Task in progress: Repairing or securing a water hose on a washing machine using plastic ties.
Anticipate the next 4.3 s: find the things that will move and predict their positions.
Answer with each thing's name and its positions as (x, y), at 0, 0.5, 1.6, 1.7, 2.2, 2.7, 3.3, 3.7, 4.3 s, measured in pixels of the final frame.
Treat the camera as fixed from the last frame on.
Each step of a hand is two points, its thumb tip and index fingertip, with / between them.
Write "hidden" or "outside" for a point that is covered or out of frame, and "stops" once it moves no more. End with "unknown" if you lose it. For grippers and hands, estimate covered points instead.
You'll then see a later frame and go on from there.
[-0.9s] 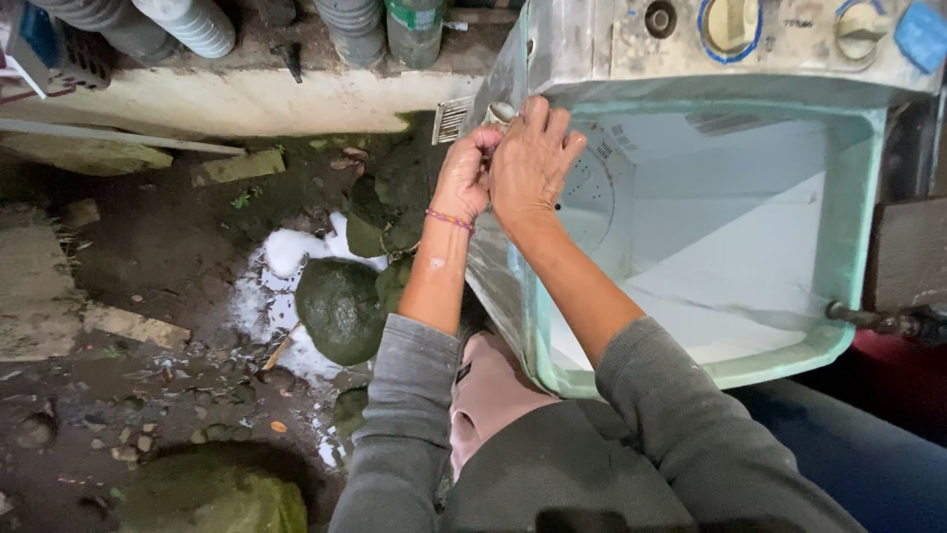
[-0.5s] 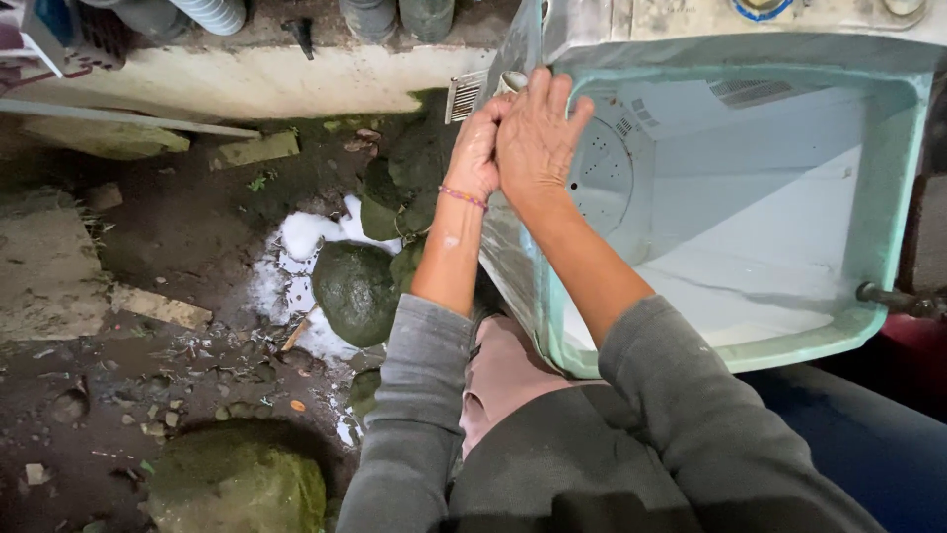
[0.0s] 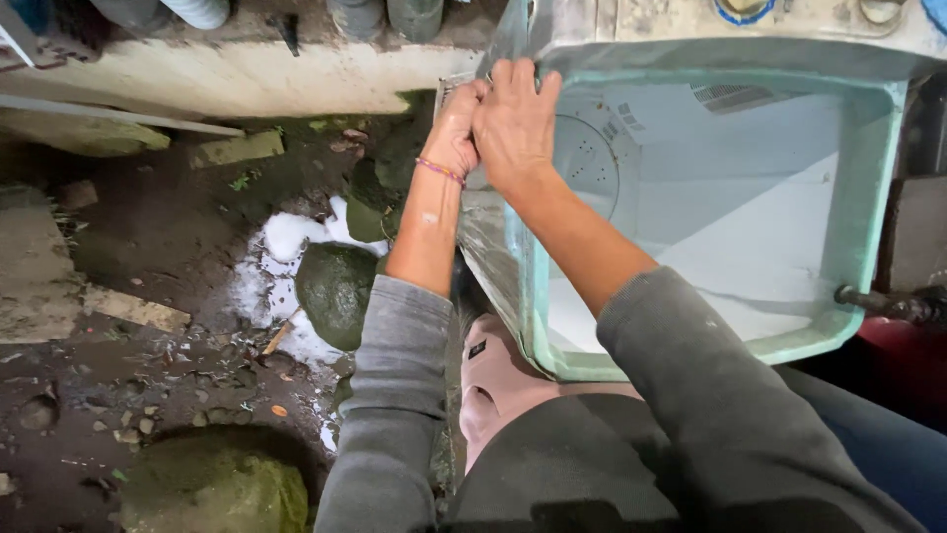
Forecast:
off-white washing machine hose: (493, 81) (486, 80) hidden hidden (443, 179) (445, 184) (446, 182) (448, 183) hidden
thin plastic tie: hidden hidden hidden hidden (513, 111) (490, 107) (493, 116) stops
left hand: (491, 92)/(491, 98) (485, 106)/(501, 102) (477, 99)/(495, 98) (477, 105)/(496, 100) (514, 121)/(509, 115) (504, 127)/(506, 114) (489, 104)/(499, 102) (511, 106)/(507, 108) (493, 108)/(501, 108)
right hand: (492, 113)/(494, 104) (486, 105)/(495, 104) (473, 115)/(488, 107) (479, 114)/(488, 103) (505, 62)/(509, 54) (505, 129)/(507, 122) (510, 122)/(508, 109) (518, 99)/(524, 91) (517, 124)/(526, 117)

